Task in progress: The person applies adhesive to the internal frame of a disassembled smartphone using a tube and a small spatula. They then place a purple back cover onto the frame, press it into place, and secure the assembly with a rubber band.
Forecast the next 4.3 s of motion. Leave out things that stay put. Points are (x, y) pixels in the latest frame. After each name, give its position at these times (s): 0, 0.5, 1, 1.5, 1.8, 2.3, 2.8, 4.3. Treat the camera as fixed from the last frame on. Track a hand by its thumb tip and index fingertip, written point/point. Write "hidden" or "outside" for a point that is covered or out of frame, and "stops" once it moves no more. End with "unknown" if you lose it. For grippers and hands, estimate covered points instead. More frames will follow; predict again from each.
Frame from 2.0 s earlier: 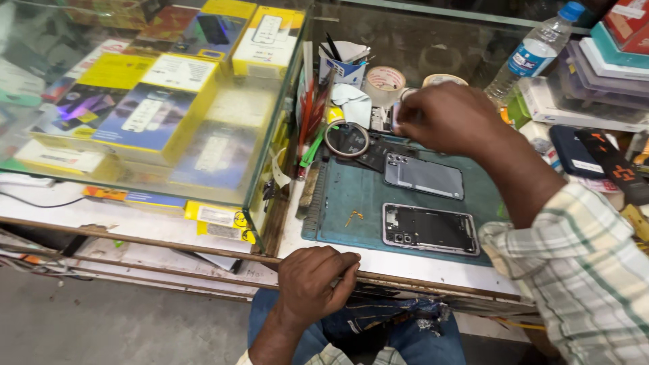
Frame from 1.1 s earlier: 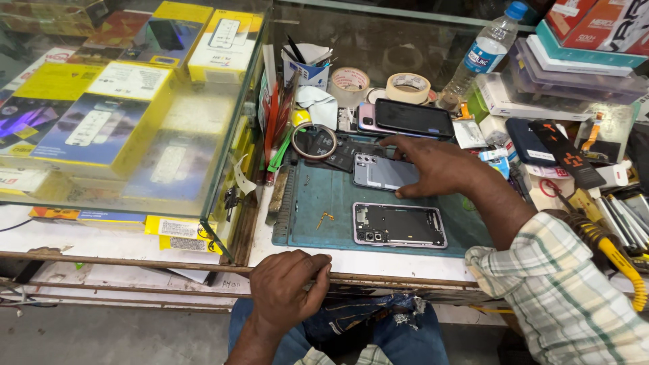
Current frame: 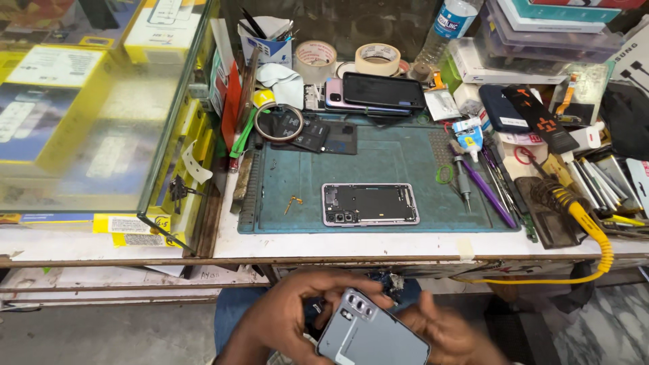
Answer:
purple phone back cover: (373, 335) (416, 278) (372, 197) (357, 202) (357, 203) (358, 202) (368, 201) (375, 196)
left hand: outside/(373, 286) (330, 313)/(356, 193) (310, 222)/(305, 192) (323, 248)/(308, 194) (325, 249)/(308, 191) (326, 248)/(311, 187) (338, 225)/(312, 173) (373, 228)/(363, 154)
right hand: (426, 302)/(387, 327) (472, 276)/(397, 277) (383, 226)/(376, 174) (374, 230)/(366, 177) (374, 231)/(364, 178) (374, 231)/(363, 176) (380, 231)/(380, 169) (385, 232)/(385, 184)

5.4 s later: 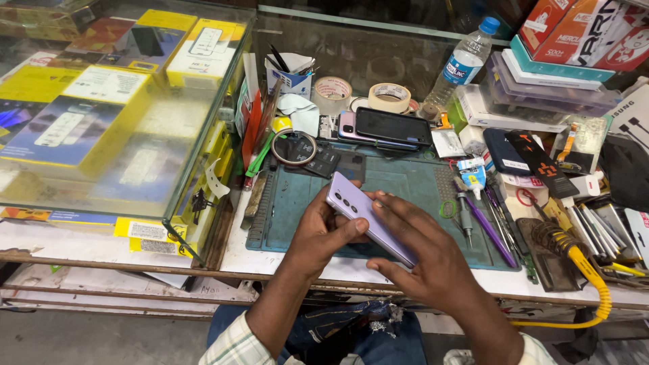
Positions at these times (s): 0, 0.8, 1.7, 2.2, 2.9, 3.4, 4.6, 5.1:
purple phone back cover: (369, 218) (354, 206) (355, 220) (378, 239) (401, 294) (388, 322) hidden hidden
disassembled smartphone body: (367, 221) (352, 209) (353, 223) (375, 241) (399, 294) (387, 323) (404, 313) (413, 318)
left hand: (364, 223)/(357, 184) (362, 207)/(357, 180) (371, 201)/(369, 200) (388, 244)/(398, 219) (406, 314)/(413, 304) (391, 343)/(406, 336) (411, 312)/(441, 266) (402, 315)/(438, 245)
right hand: (370, 267)/(377, 204) (370, 244)/(367, 210) (389, 254)/(380, 225) (413, 287)/(417, 239) (423, 267)/(405, 258) (419, 305)/(392, 279) (455, 324)/(442, 319) (446, 337)/(437, 320)

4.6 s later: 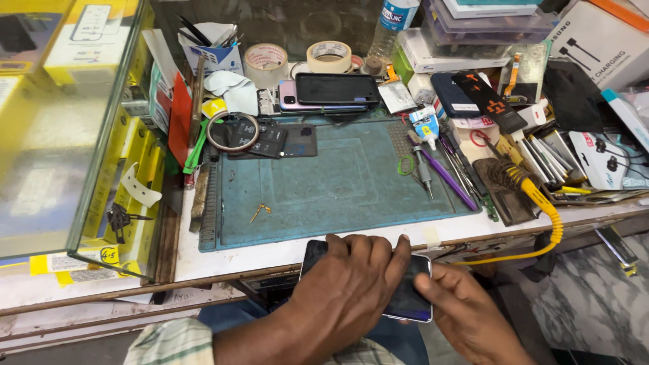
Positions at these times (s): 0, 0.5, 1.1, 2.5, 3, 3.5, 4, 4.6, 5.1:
purple phone back cover: hidden hidden (382, 276) (382, 264) (356, 229) (351, 239) (352, 246) (345, 246) (359, 243)
disassembled smartphone body: (375, 282) (387, 283) (382, 278) (382, 268) (356, 231) (351, 247) (352, 251) (345, 251) (359, 252)
left hand: (376, 284)/(398, 232) (366, 290)/(389, 213) (322, 266)/(341, 252) (344, 268)/(358, 257) (334, 234)/(349, 220) (305, 247)/(319, 232) (309, 248)/(317, 237) (304, 252)/(314, 238) (290, 253)/(307, 236)
right hand: (425, 281)/(413, 279) (418, 296)/(409, 282) (422, 283)/(413, 264) (401, 271)/(386, 252) (380, 232)/(367, 218) (400, 251)/(394, 248) (397, 253)/(391, 241) (400, 261)/(386, 238) (396, 256)/(401, 235)

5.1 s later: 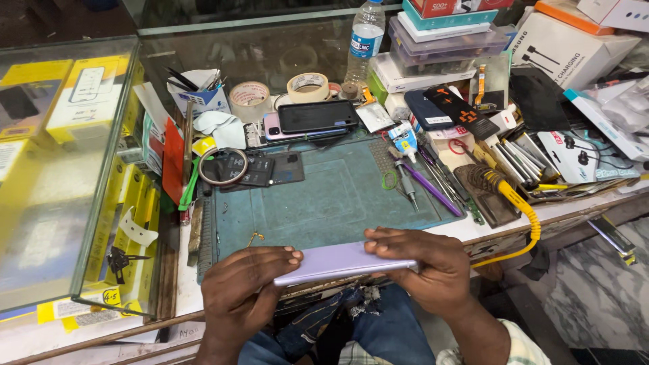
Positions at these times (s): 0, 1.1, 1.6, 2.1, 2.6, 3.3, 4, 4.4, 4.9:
purple phone back cover: (343, 261) (336, 269) (336, 276) (339, 280) (358, 288) (360, 287) (368, 328) (369, 356) hidden
disassembled smartphone body: (344, 269) (337, 277) (336, 283) (339, 286) (359, 293) (361, 295) (371, 335) (369, 358) (352, 341)
left hand: (279, 277)/(292, 259) (272, 280)/(288, 266) (281, 287)/(298, 273) (297, 300)/(304, 278) (338, 301)/(347, 268) (345, 312)/(349, 266) (362, 362)/(363, 308) (378, 364)/(372, 280) (372, 354)/(349, 297)
right hand: (380, 269)/(381, 249) (370, 284)/(373, 266) (393, 295)/(363, 277) (387, 302)/(366, 288) (391, 302)/(367, 289) (377, 308)/(366, 280) (407, 319)/(382, 311) (390, 355)/(378, 342) (364, 354)/(342, 306)

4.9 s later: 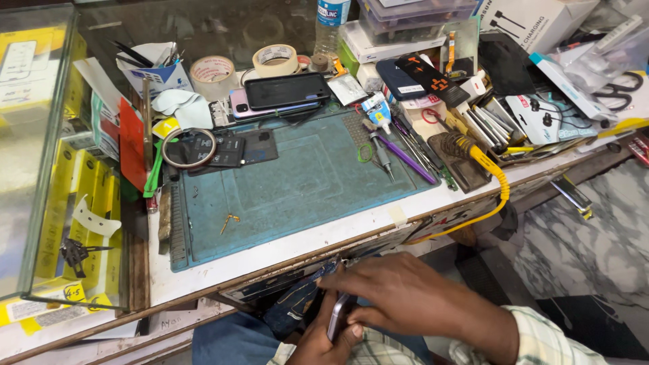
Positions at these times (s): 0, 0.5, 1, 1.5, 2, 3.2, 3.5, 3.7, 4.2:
disassembled smartphone body: (341, 314) (315, 307) (312, 312) (329, 311) (335, 316) (324, 307) (307, 310) (306, 310) (329, 324)
green rubber band: hidden hidden hidden hidden hidden hidden hidden (352, 172) (371, 196)
red rubber bands: hidden hidden hidden hidden hidden (343, 173) (336, 179) (330, 181) (330, 181)
left hand: (361, 324)/(334, 272) (338, 320)/(340, 288) (337, 325)/(336, 289) (350, 328)/(350, 292) (354, 334)/(357, 294) (343, 321)/(347, 290) (324, 318)/(334, 289) (319, 319)/(332, 287) (333, 342)/(329, 284)
right hand: (353, 325)/(328, 281) (455, 122)/(449, 105) (437, 129)/(425, 121) (428, 132)/(422, 111) (419, 131)/(424, 118) (369, 188)/(350, 171) (351, 179)/(345, 170) (360, 174)/(356, 158) (372, 197)/(370, 189)

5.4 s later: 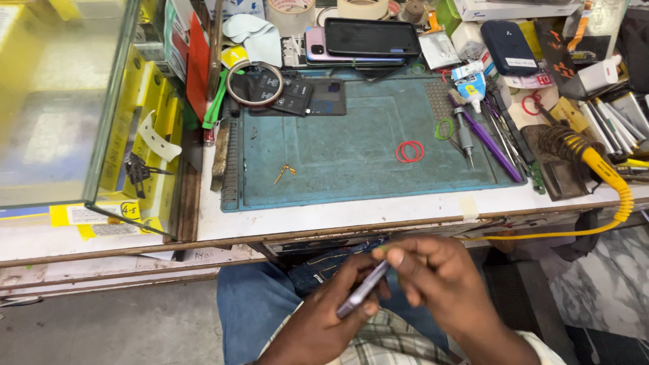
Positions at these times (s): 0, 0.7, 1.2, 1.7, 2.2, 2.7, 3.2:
purple phone back cover: (363, 288) hidden hidden (345, 305) (352, 297) (354, 309) (355, 323)
disassembled smartphone body: (365, 289) (341, 273) (325, 280) (347, 307) (355, 298) (335, 296) (358, 324)
green rubber band: (385, 250) (369, 289) (374, 272) (403, 269) (337, 331) (369, 296) (392, 292)
left hand: (379, 309)/(379, 265) (356, 292)/(360, 248) (336, 290)/(360, 259) (362, 333)/(371, 276) (346, 312)/(362, 263) (349, 318)/(369, 289) (367, 338)/(377, 285)
right hand: (394, 260)/(379, 261) (404, 318)/(400, 303) (431, 274)/(444, 269) (523, 217)/(423, 184) outside (425, 307)/(434, 296) (509, 244)/(404, 226)

